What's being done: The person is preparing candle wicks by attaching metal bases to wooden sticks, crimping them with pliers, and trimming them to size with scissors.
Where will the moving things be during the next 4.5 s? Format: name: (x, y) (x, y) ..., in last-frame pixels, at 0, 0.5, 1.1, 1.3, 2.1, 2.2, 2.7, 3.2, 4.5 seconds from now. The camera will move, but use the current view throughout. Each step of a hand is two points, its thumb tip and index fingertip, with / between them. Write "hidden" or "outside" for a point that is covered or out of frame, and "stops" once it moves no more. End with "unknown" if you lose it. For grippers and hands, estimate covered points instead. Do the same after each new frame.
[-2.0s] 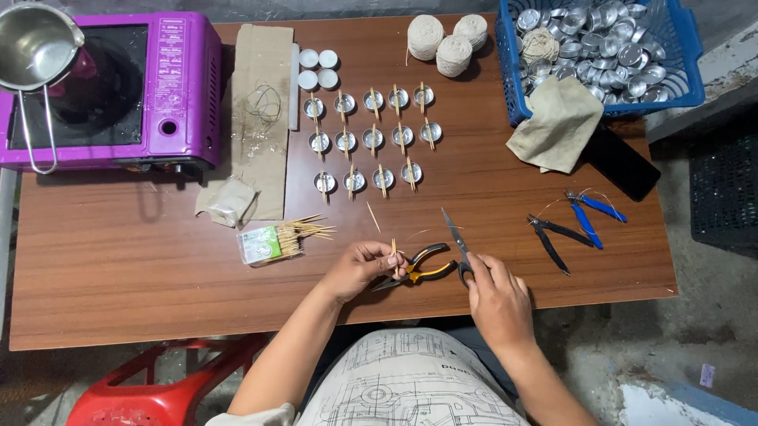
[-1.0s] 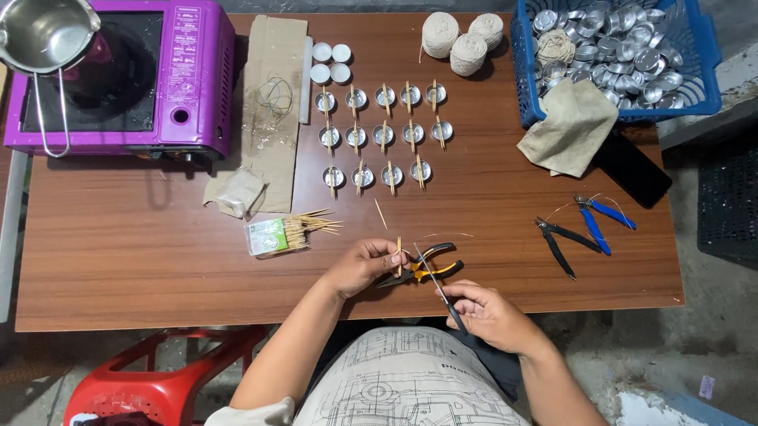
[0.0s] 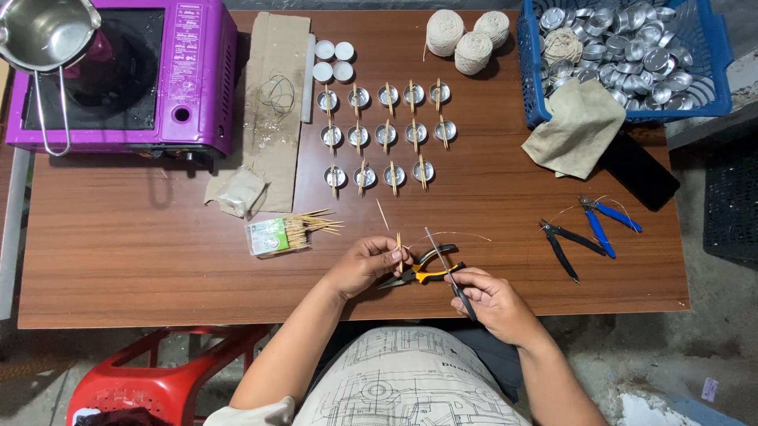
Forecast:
black-handled scissors: (451, 278) (457, 274) (453, 276) (452, 279) (442, 289) (442, 288) (441, 288) (443, 291) (443, 258)
wooden sticks with candle wick: (399, 252) (400, 250) (401, 249) (402, 248) (402, 248) (402, 247) (402, 247) (399, 245) (387, 226)
left hand: (402, 253)/(406, 256) (403, 253)/(404, 256) (405, 252)/(408, 255) (405, 253)/(409, 257) (404, 253)/(410, 257) (404, 253)/(409, 256) (404, 253)/(408, 256) (401, 251)/(402, 257) (390, 231)/(390, 231)
right hand: (452, 302)/(449, 280) (455, 301)/(452, 279) (453, 304)/(449, 280) (454, 310)/(448, 280) (444, 318)/(435, 287) (444, 316)/(435, 286) (444, 316)/(433, 291) (445, 320)/(435, 296) (435, 283)/(435, 260)

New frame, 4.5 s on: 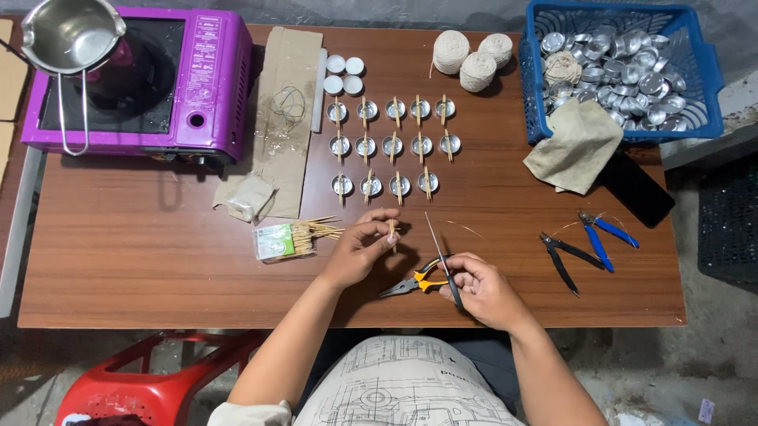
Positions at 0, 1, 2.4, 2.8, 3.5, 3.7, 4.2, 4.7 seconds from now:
black-handled scissors: (447, 267) (446, 277) (440, 262) (439, 269) (436, 279) stops
right hand: (439, 292)/(439, 269) (441, 301)/(441, 285) (436, 287)/(435, 266) (432, 291)/(430, 269) (430, 299)/(426, 280) stops

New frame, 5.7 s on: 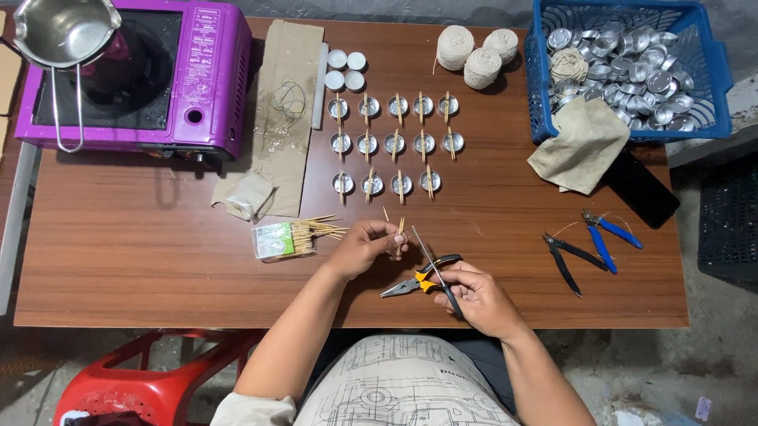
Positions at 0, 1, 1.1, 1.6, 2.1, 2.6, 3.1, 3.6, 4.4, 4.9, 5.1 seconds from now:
black-handled scissors: (439, 276) (495, 242) (495, 242) (491, 233) (497, 246) stops
wooden sticks with candle wick: (400, 234) (399, 241) (399, 240) (399, 240) (399, 237) (406, 232) (413, 238) (416, 238) (415, 235) stops
left hand: (404, 236)/(405, 239) (405, 242)/(406, 245) (405, 242)/(405, 245) (404, 242)/(407, 244) (407, 239)/(407, 243) (410, 237)/(411, 238) (411, 237)/(416, 238) (416, 243)/(420, 238) (413, 235)/(415, 224) (410, 241)/(418, 233) (410, 243)/(417, 239)
right hand: (432, 299)/(431, 283) (504, 267)/(503, 250) (504, 267)/(502, 250) (487, 256)/(486, 243) (413, 238)/(408, 236) (430, 225)/(426, 224) (433, 228)/(427, 227) (422, 236)/(420, 237) (422, 237)/(419, 236) (425, 239)/(421, 236) (419, 244)/(421, 237)

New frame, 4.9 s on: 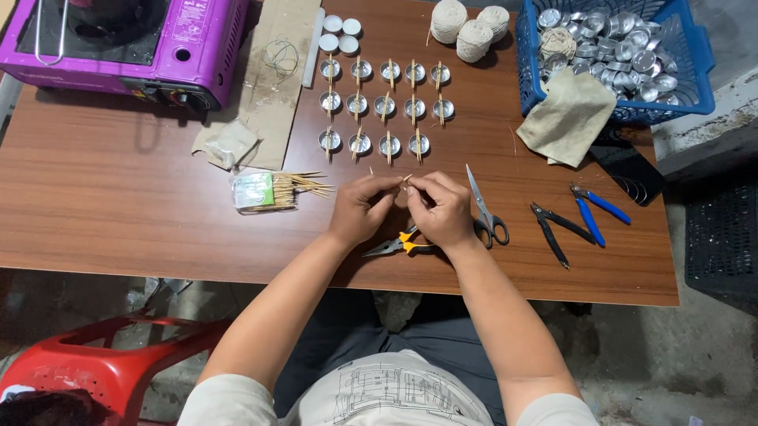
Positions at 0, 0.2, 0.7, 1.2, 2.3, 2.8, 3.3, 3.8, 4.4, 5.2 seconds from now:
yellow and black needle-nose pliers: (404, 243) (404, 243) (404, 243) (404, 243) (404, 243) (404, 243) (404, 243) (404, 243) (426, 238) (459, 87)
wooden sticks with candle wick: (405, 181) (406, 181) (408, 181) (410, 186) (405, 180) (403, 180) (399, 177) (388, 170) (374, 157) outside
left hand: (395, 190)/(403, 180) (395, 192)/(402, 187) (396, 195)/(405, 188) (403, 194)/(408, 183) (399, 191)/(405, 181) (397, 188)/(404, 176) (393, 186)/(400, 174) (387, 179)/(391, 168) (372, 161)/(375, 149) outside
right hand: (410, 185)/(406, 182) (403, 190)/(406, 183) (412, 184)/(407, 182) (411, 187)/(409, 187) (417, 185)/(412, 183) (411, 187)/(408, 186) (422, 183)/(416, 183) (416, 189)/(411, 181) (434, 246)/(427, 226) (487, 71)/(474, 97)

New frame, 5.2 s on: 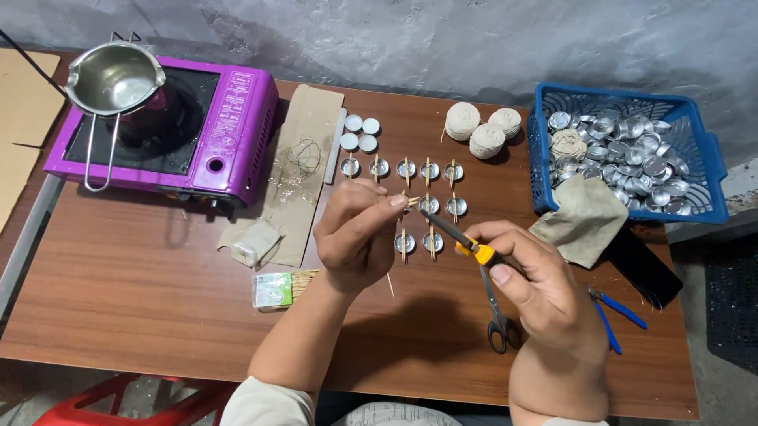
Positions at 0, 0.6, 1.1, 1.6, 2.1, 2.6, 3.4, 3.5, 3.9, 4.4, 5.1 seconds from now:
yellow and black needle-nose pliers: (473, 247) (473, 225) (481, 213) (477, 216) (470, 218) (463, 220) (454, 232) (454, 230) (444, 238) (448, 239) (450, 243)
wooden sticks with candle wick: (410, 204) (397, 201) (404, 203) (403, 203) (405, 204) (409, 203) (405, 224) (403, 221) (399, 228) (393, 220) (394, 225)
left hand: (396, 201)/(407, 201) (392, 212)/(391, 203) (399, 217)/(402, 197) (401, 218)/(403, 198) (402, 217)/(402, 197) (408, 221)/(416, 197) (418, 246)/(414, 235) (418, 241)/(412, 231) (415, 250)/(408, 242) (413, 237)/(395, 226) (372, 213)/(377, 221)
right hand: (500, 264)/(487, 271) (480, 248)/(485, 241) (487, 234)/(496, 228) (478, 231)/(490, 231) (461, 230)/(480, 231) (455, 234)/(472, 233) (458, 249)/(467, 248) (458, 250)/(467, 247) (450, 263)/(456, 256) (456, 259)/(459, 259) (459, 259)/(468, 266)

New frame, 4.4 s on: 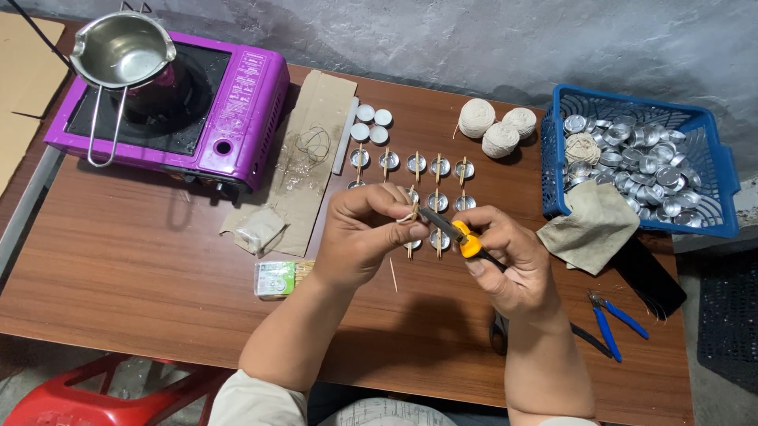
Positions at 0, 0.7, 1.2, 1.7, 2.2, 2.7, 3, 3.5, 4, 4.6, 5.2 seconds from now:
yellow and black needle-nose pliers: (464, 238) (466, 242) (474, 236) (481, 218) (478, 215) (481, 216) (476, 223) (457, 230) (474, 240) (475, 238) (476, 222)
wooden sticks with candle wick: (410, 215) (410, 220) (409, 207) (432, 193) (422, 200) (426, 183) (423, 195) (407, 206) (419, 213) (417, 212) (422, 195)
left hand: (430, 234)/(411, 221) (389, 206)/(395, 216) (401, 207)/(389, 179) (446, 227)/(447, 214) (409, 194)/(435, 197) (420, 199)/(440, 200) (427, 215)/(432, 222) (428, 213)/(421, 213) (397, 196)/(409, 193) (398, 205)/(386, 188) (418, 213)/(435, 215)
right hand: (472, 259)/(475, 259) (476, 259)/(483, 266) (479, 257)/(485, 259) (483, 233)/(491, 237) (473, 230)/(485, 232) (471, 232)/(488, 233) (464, 238)/(484, 242) (459, 252)/(464, 248) (484, 256)/(490, 263) (481, 257)/(485, 260) (479, 240)/(486, 244)

